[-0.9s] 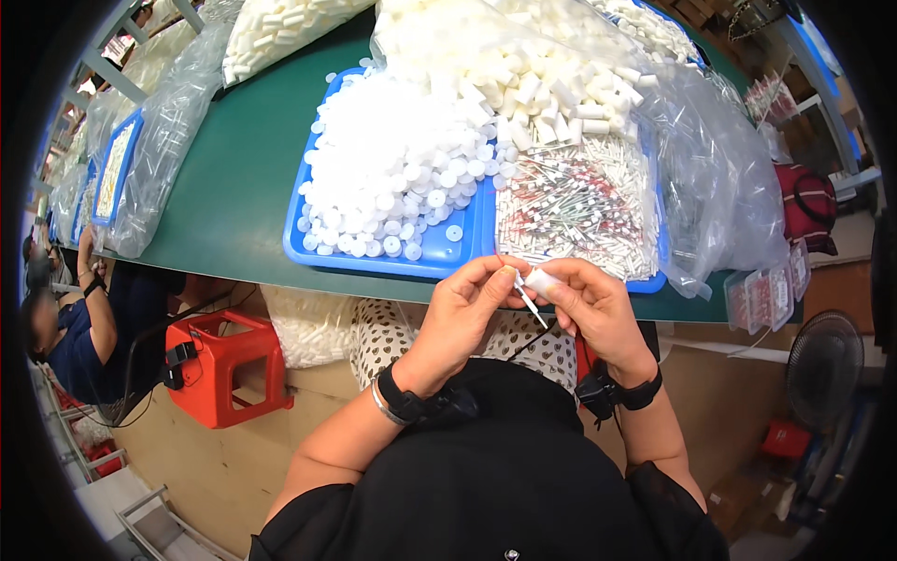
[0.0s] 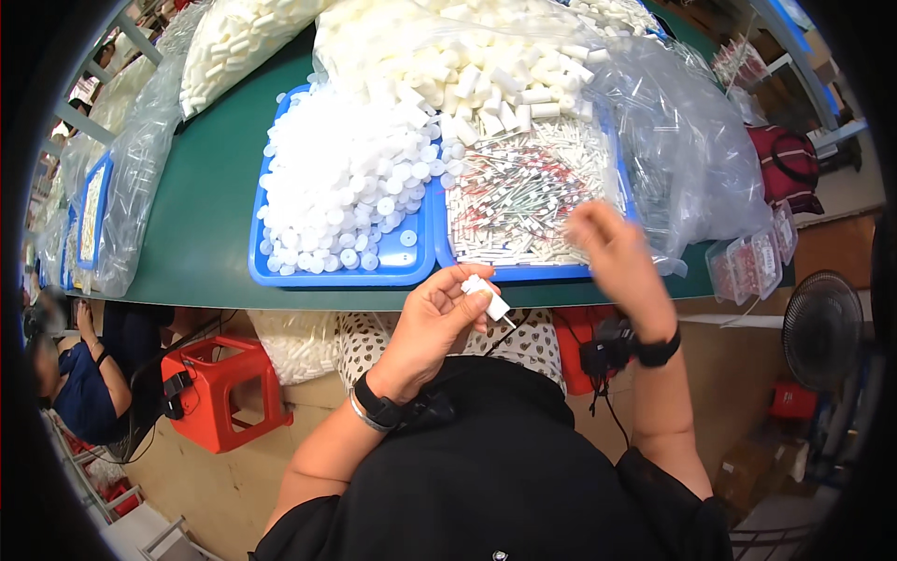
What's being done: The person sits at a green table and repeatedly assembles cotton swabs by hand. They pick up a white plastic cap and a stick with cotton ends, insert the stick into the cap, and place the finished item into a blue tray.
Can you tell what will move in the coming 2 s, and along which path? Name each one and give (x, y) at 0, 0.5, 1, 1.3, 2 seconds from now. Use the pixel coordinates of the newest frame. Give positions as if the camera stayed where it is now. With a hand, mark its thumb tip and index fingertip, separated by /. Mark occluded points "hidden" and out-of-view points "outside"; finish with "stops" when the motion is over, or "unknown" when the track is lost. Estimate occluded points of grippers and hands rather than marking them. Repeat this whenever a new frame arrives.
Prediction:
white foam cylinder: (485, 296) (481, 301) (457, 286) (462, 291) (473, 301)
thin white stick: (500, 314) (507, 309) (484, 286) (488, 288) hidden
left hand: (487, 292)/(491, 272) (482, 289)/(494, 287) (454, 270)/(466, 271) (467, 285)/(471, 280) (451, 276)/(487, 257)
right hand: (576, 229)/(579, 226) (614, 208)/(614, 185) (505, 313)/(504, 284) (503, 307)/(500, 280) (472, 311)/(468, 286)

